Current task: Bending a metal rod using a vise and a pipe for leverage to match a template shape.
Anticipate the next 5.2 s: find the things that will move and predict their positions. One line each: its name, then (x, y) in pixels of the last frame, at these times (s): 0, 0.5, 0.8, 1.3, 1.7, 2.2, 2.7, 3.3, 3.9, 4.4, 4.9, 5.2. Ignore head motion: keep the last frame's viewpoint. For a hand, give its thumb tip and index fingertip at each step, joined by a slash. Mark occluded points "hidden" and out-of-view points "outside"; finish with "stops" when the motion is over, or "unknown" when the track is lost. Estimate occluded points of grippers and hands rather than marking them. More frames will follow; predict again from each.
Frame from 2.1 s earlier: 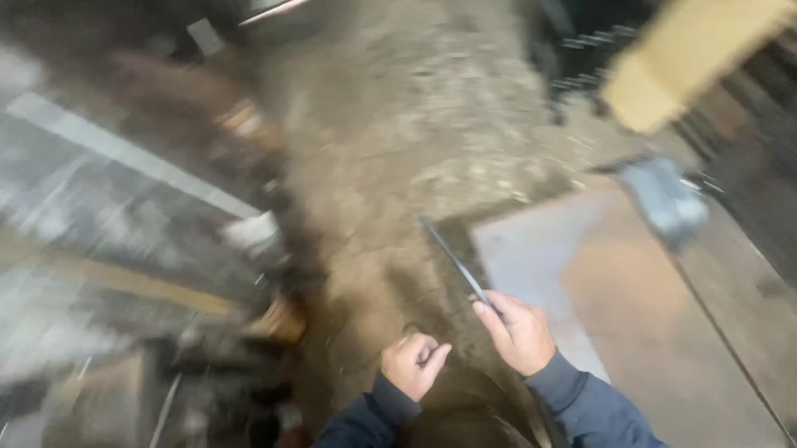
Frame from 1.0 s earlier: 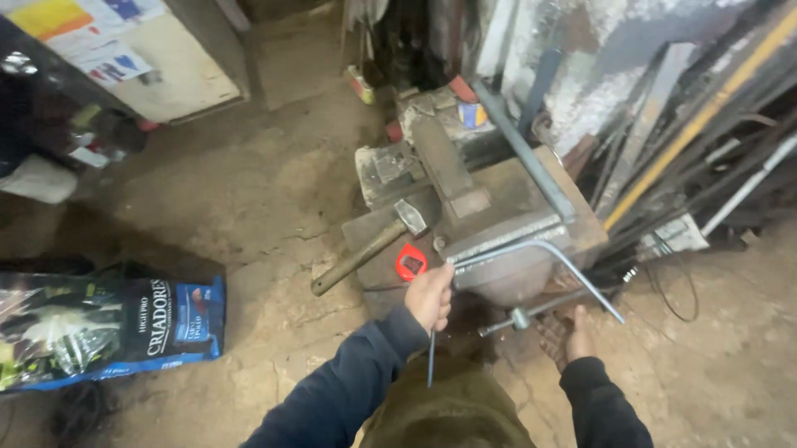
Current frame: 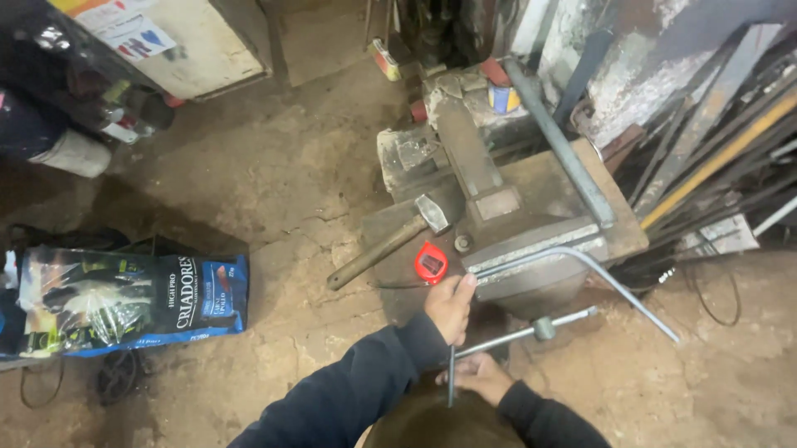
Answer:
U-shaped bent metal rod: (521, 260) (538, 274) (498, 282) stops
galvanized steel pipe: (558, 142) (558, 142) (558, 142) (531, 157) (598, 288) (539, 393) outside outside (402, 401) (394, 435) outside (567, 361)
steel vise handle: (523, 333) (538, 346) (533, 360) (495, 343) stops
left hand: (471, 275)/(471, 296) (483, 284)/(494, 300) (450, 309)/(465, 318) (378, 360)/(389, 367) (384, 375)/(394, 382) outside outside outside outside outside outside (506, 447)/(503, 424)
right hand: (452, 387)/(440, 377) (455, 388)/(471, 380) (521, 379)/(525, 359) (558, 215)/(589, 208) (602, 351)/(605, 347) unknown

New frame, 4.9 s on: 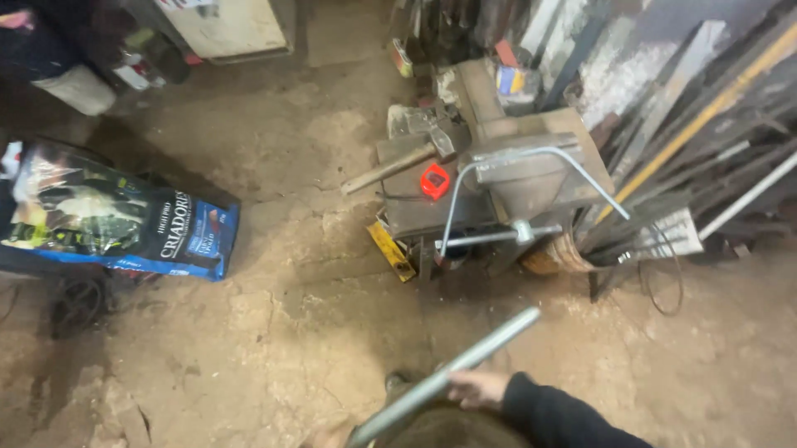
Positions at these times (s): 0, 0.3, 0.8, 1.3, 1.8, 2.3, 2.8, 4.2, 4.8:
U-shaped bent metal rod: (513, 156) (513, 156) (513, 156) (513, 156) (513, 156) (433, 115) (456, 153) (549, 325) outside
galvanized steel pipe: (442, 377) (570, 277) (551, 226) (560, 151) (507, 96) (507, 96) (507, 96) (507, 96) hidden
steel vise handle: (498, 236) (498, 236) (498, 236) (498, 236) (498, 236) (449, 205) (520, 282) hidden hidden
left hand: (389, 417)/(389, 399) (505, 369)/(502, 353) (545, 298)/(540, 296) (379, 341)/(384, 354) (361, 215)/(363, 228) (428, 156)/(428, 175) (445, 178)/(449, 196) (578, 283)/(580, 304) outside
right hand: (452, 375)/(440, 372) (523, 350)/(522, 331) (558, 330)/(570, 306) (579, 238)/(597, 218) (428, 245)/(435, 203) (379, 247)/(402, 234) (487, 276)/(500, 268) (567, 444)/(573, 440) outside

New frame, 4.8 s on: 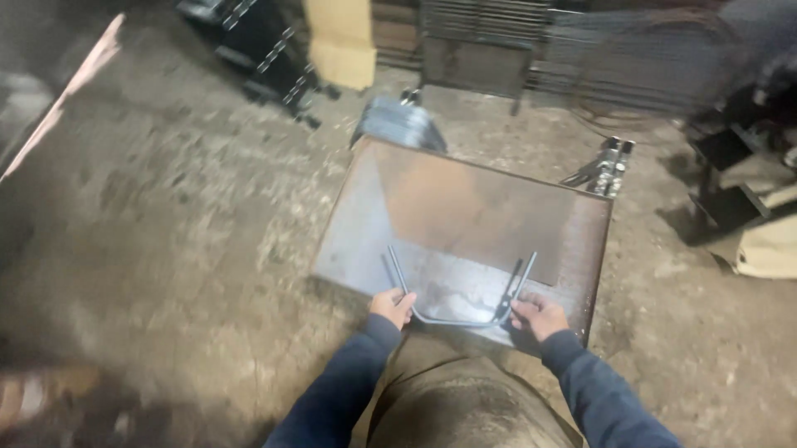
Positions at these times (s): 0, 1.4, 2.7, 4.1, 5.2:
U-shaped bent metal rod: (458, 324) (469, 240) (468, 239) (453, 299) (452, 303)
left hand: (413, 295)/(414, 299) (434, 206)/(427, 211) (435, 204)/(425, 211) (421, 266)/(409, 272) (417, 265)/(402, 271)
right hand: (516, 302)/(512, 298) (504, 228)/(514, 238) (502, 224)/(517, 239) (492, 295)/(509, 311) (497, 288)/(512, 310)

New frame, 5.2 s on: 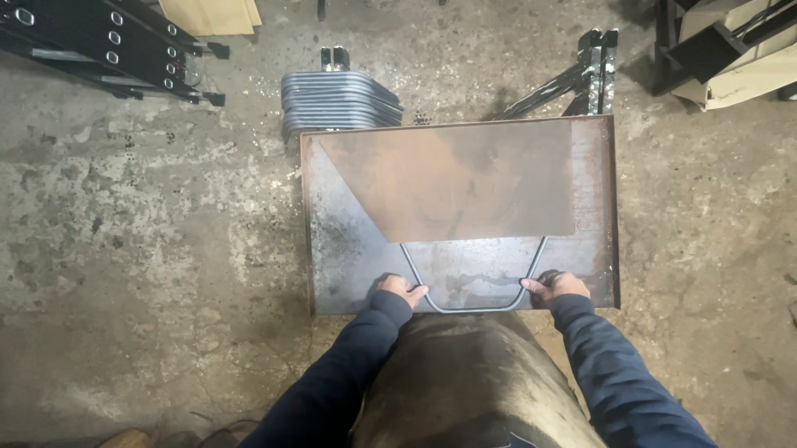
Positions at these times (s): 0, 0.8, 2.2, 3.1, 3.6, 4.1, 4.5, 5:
U-shaped bent metal rod: (476, 310) (476, 309) (534, 397) outside outside outside outside outside
left hand: (426, 288)/(411, 299) (425, 289)/(406, 289) outside outside outside outside outside outside
right hand: (521, 283)/(542, 297) (527, 289)/(544, 302) (514, 328)/(524, 313) outside outside outside outside outside

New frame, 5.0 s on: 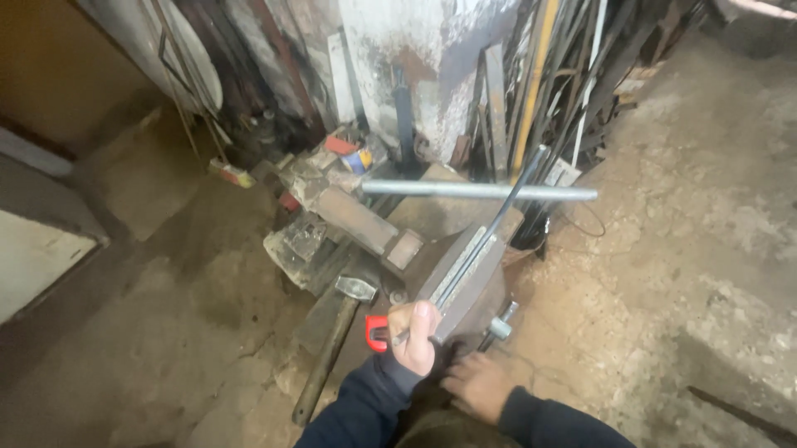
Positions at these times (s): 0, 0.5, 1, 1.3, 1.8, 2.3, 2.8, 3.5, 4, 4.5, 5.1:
U-shaped bent metal rod: (462, 270) (464, 269) (483, 304) (476, 301) (446, 268) (446, 268) (446, 268) (424, 268) (424, 255) (428, 258) (428, 251)
galvanized steel pipe: (478, 190) (478, 190) (494, 203) (464, 182) (340, 200) stops
wooden-handled hammer: (333, 346) (333, 346) (333, 346) (333, 346) (333, 346) (336, 323) (457, 401) (483, 256) (506, 240) (531, 282) (530, 356)
steel vise handle: (488, 342) (466, 371) (449, 379) stops
left hand: (423, 305)/(431, 331) (431, 309)/(429, 336) (430, 351)/(433, 378) (416, 338)/(422, 371) (433, 338)/(407, 321) (340, 372)/(330, 365) (361, 414)/(362, 370) (365, 301)/(372, 333) (364, 306)/(376, 324) (370, 309)/(372, 335) (366, 396)/(310, 338)
right hand: (456, 404)/(450, 384) (485, 390)/(492, 382) (564, 245)/(585, 233) (514, 227)/(529, 218) (530, 213)/(549, 197) (494, 348)/(503, 348) (437, 390)/(431, 379) (485, 234)/(480, 235) (492, 229)/(492, 233) (519, 251)/(513, 256) (496, 335)/(507, 318)

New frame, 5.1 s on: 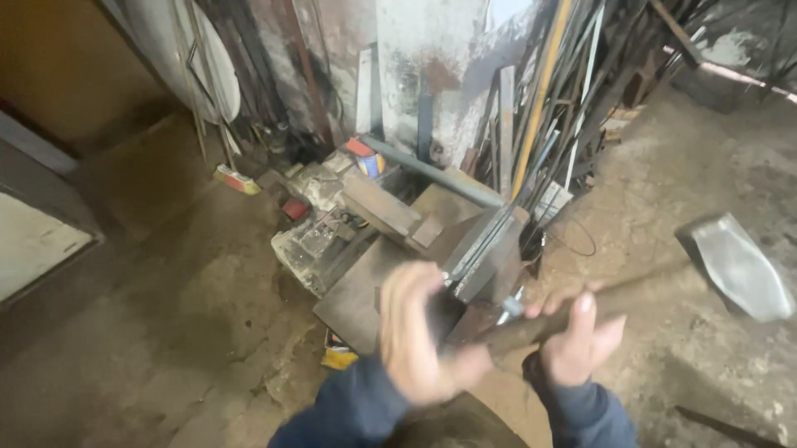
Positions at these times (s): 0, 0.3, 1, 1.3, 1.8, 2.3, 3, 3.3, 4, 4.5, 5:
U-shaped bent metal rod: (479, 248) (479, 248) (479, 248) (493, 250) (451, 232) (490, 271) outside outside outside outside outside
wooden-handled hammer: (629, 299) (404, 347) (379, 290) (375, 300) (375, 300) hidden hidden hidden hidden hidden hidden
steel vise handle: (501, 321) (501, 321) (503, 262) (520, 219) (520, 219) hidden hidden hidden hidden hidden hidden
left hand: (485, 327)/(438, 273) (403, 391)/(388, 379) (422, 338)/(396, 305) (467, 303)/(469, 288) (432, 274)/(434, 267) (493, 243)/(492, 252) outside outside outside outside outside
right hand: (576, 297)/(582, 285) (518, 343)/(530, 315) (493, 313)/(502, 308) (569, 250)/(554, 262) (521, 285)/(492, 276) (534, 367)/(543, 356) outside outside outside outside outside

